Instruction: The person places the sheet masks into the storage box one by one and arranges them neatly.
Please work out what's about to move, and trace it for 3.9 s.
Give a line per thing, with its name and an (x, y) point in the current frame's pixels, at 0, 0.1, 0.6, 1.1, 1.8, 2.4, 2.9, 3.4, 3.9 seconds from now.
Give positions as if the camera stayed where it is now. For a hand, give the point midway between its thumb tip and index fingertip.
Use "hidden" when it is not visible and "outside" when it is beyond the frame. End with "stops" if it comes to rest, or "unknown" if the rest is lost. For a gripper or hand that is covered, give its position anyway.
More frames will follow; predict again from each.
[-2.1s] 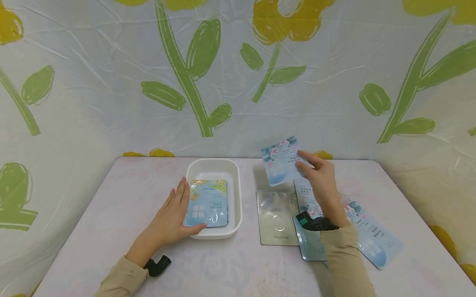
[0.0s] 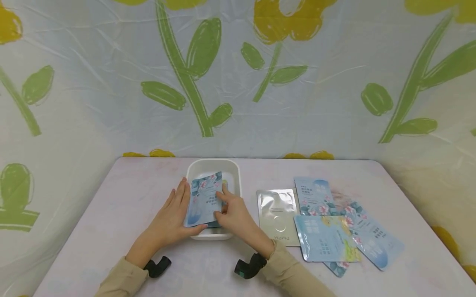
right hand: (224, 202) (222, 203) (218, 209) (217, 212) (218, 212) (223, 193) (269, 175) (297, 182) (290, 192)

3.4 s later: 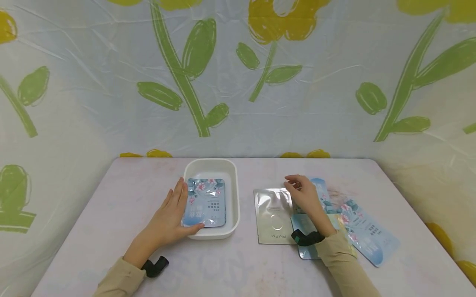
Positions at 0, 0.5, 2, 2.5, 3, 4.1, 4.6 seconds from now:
pale green foil sheet mask: (274, 216) (274, 215) (267, 205) (265, 201) (265, 194) (219, 185) (201, 196)
right hand: (293, 181) (287, 190) (285, 191) (283, 190) (284, 182) (237, 167) (217, 179)

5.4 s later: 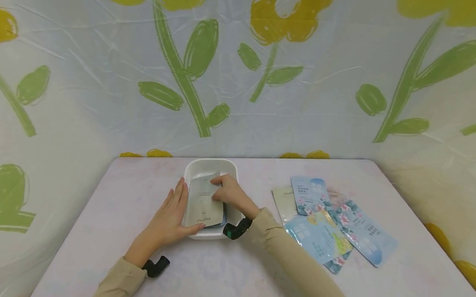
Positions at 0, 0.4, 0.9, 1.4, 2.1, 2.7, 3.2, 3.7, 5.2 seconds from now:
blue sheet mask with pink flowers: (310, 196) (310, 196) (310, 196) (310, 196) (310, 196) (311, 195) (311, 195) (311, 194) (301, 177)
right hand: (220, 190) (220, 190) (229, 177) (261, 166) (328, 168) (324, 186) (324, 187) (329, 184) (323, 171)

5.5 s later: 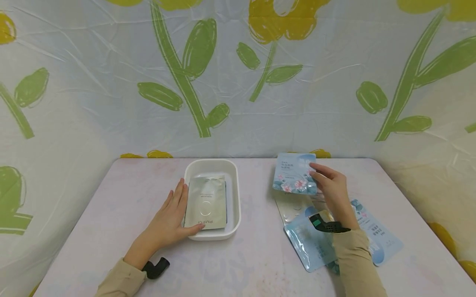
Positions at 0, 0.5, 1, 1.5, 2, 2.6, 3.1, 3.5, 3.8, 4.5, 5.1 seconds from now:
blue sheet mask with pink flowers: (295, 173) (284, 170) (272, 170) (258, 165) (232, 171) (210, 184) (207, 191) (203, 198) (203, 200) stops
right hand: (319, 167) (309, 164) (298, 163) (283, 158) (256, 162) (233, 175) (227, 181) (226, 187) (222, 194) (222, 195) (212, 203)

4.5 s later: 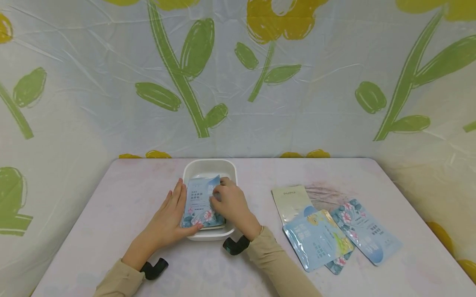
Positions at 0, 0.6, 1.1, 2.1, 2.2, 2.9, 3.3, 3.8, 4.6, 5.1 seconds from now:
blue sheet mask with yellow flowers: (318, 239) (318, 239) (318, 239) (318, 239) (318, 239) (318, 239) (318, 239) (314, 240) (314, 239) (309, 235)
right hand: (221, 196) (211, 203) (211, 202) (239, 174) (247, 172) (307, 180) (316, 204) (318, 228) (318, 228) (313, 226)

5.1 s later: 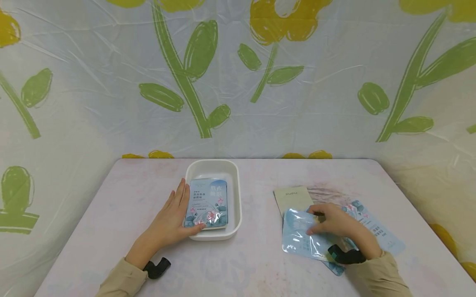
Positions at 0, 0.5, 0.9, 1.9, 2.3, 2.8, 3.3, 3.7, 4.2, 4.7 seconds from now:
blue sheet mask with yellow flowers: (312, 235) (303, 223) (300, 216) (290, 208) (279, 203) (261, 194) (244, 187) (226, 187) (205, 194) (202, 202)
right hand: (315, 227) (312, 214) (313, 208) (302, 204) (293, 196) (278, 186) (261, 180) (243, 180) (225, 186) (222, 196)

